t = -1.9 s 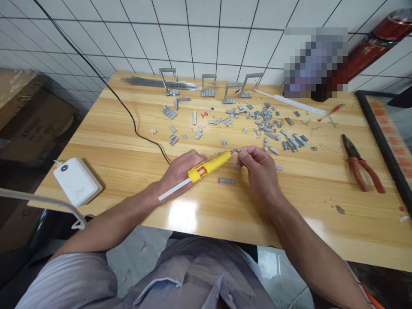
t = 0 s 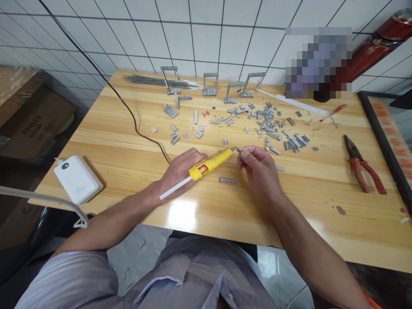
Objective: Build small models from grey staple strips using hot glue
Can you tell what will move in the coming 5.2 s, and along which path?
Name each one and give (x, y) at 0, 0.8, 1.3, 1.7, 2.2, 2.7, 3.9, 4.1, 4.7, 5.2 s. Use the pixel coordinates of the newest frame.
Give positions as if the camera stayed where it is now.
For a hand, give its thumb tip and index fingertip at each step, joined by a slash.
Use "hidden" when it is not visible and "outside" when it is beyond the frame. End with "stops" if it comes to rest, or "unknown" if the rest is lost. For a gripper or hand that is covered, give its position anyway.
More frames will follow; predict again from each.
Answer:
yellow hot glue gun: (210, 164) (209, 163) (210, 166) (210, 166) (210, 166) (210, 165) (203, 158) stops
right hand: (240, 151)/(241, 157) (239, 152)/(240, 157) (240, 153)/(241, 156) (239, 153)/(243, 152) (239, 154)/(246, 146) (240, 154)/(245, 145) (240, 155)/(239, 153) (242, 154)/(241, 151) (240, 156)/(239, 153) (240, 157)/(238, 155)

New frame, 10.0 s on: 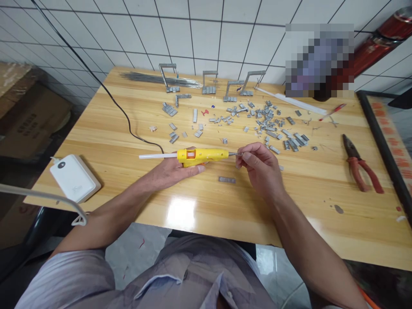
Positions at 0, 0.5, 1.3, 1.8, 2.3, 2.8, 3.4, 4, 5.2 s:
yellow hot glue gun: (200, 155) (202, 157) (200, 156) (201, 156) (200, 157) (198, 154) (199, 156) (200, 156) (182, 136)
left hand: (205, 168)/(206, 166) (205, 170)/(204, 166) (205, 170)/(206, 166) (206, 171)/(207, 167) (206, 171)/(207, 168) (205, 168)/(206, 165) (205, 171)/(205, 168) (205, 172)/(206, 170) (177, 153)/(180, 145)
right hand: (242, 153)/(243, 153) (241, 153)/(241, 157) (242, 155)/(240, 159) (240, 156)/(238, 160) (240, 158)/(238, 161) (241, 157)/(239, 161) (240, 156)/(239, 162) (241, 156)/(239, 161) (239, 156)/(239, 153)

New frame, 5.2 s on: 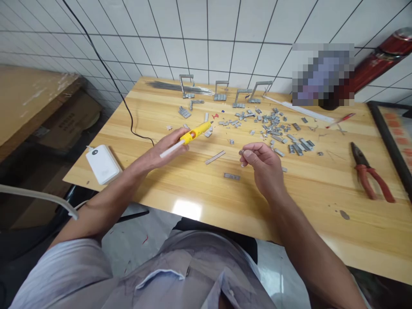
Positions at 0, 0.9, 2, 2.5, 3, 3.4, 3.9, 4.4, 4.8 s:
yellow hot glue gun: (195, 133) (193, 152) stops
small grey staple piece: (241, 153) (227, 167) (225, 192) (224, 192) (224, 192) (227, 176) (225, 175) (225, 175) hidden
left hand: (190, 147)/(192, 141) (183, 157)/(191, 149) (226, 196)/(225, 186) (224, 194)/(223, 191) (223, 195)/(223, 190) (211, 190)/(210, 183) (211, 192)/(210, 185) (213, 192)/(209, 189) (218, 181)/(218, 176)
right hand: (243, 152)/(244, 150) (227, 163)/(228, 168) (224, 187)/(225, 193) (225, 189)/(224, 191) (223, 192)/(225, 192) (232, 177)/(231, 177) (226, 175)/(228, 176) (227, 176)/(226, 174) (231, 178)/(230, 173)

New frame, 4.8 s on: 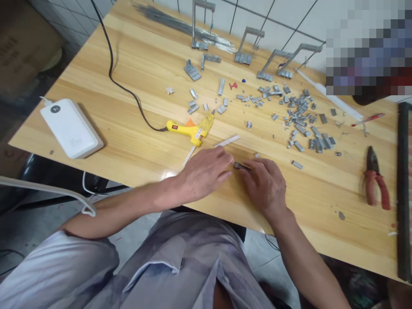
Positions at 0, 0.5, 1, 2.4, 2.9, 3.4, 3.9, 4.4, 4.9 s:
left hand: (228, 170)/(228, 165) (238, 166)/(235, 169) (239, 169)/(236, 167) (238, 165)/(236, 167) (234, 169)/(237, 167) (234, 165)/(238, 162) (232, 165)/(238, 161) (233, 166)/(239, 162) (237, 163)/(235, 156)
right hand: (243, 169)/(243, 164) (248, 172)/(247, 168) (246, 171)/(244, 169) (262, 166)/(258, 163) (256, 167)/(257, 161) (248, 170)/(249, 166) (247, 170)/(245, 166) (247, 171)/(245, 167) (250, 170)/(249, 164)

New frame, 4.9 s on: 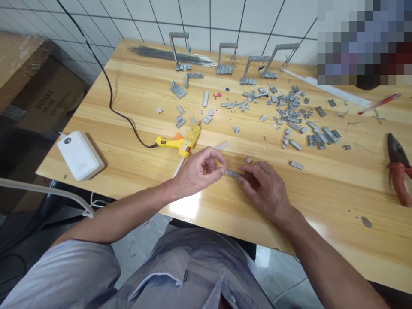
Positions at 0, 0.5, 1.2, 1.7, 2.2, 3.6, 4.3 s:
left hand: (224, 170)/(222, 164) (226, 169)/(221, 169) (228, 165)/(225, 167) (227, 167)/(221, 164) (230, 170)/(228, 166) (223, 174)/(228, 169) (227, 174)/(229, 159)
right hand: (240, 176)/(239, 170) (240, 176)/(239, 171) (244, 175)/(244, 170) (238, 169)/(237, 163) (233, 171)/(234, 168) (238, 176)/(236, 171) (238, 171)/(238, 171)

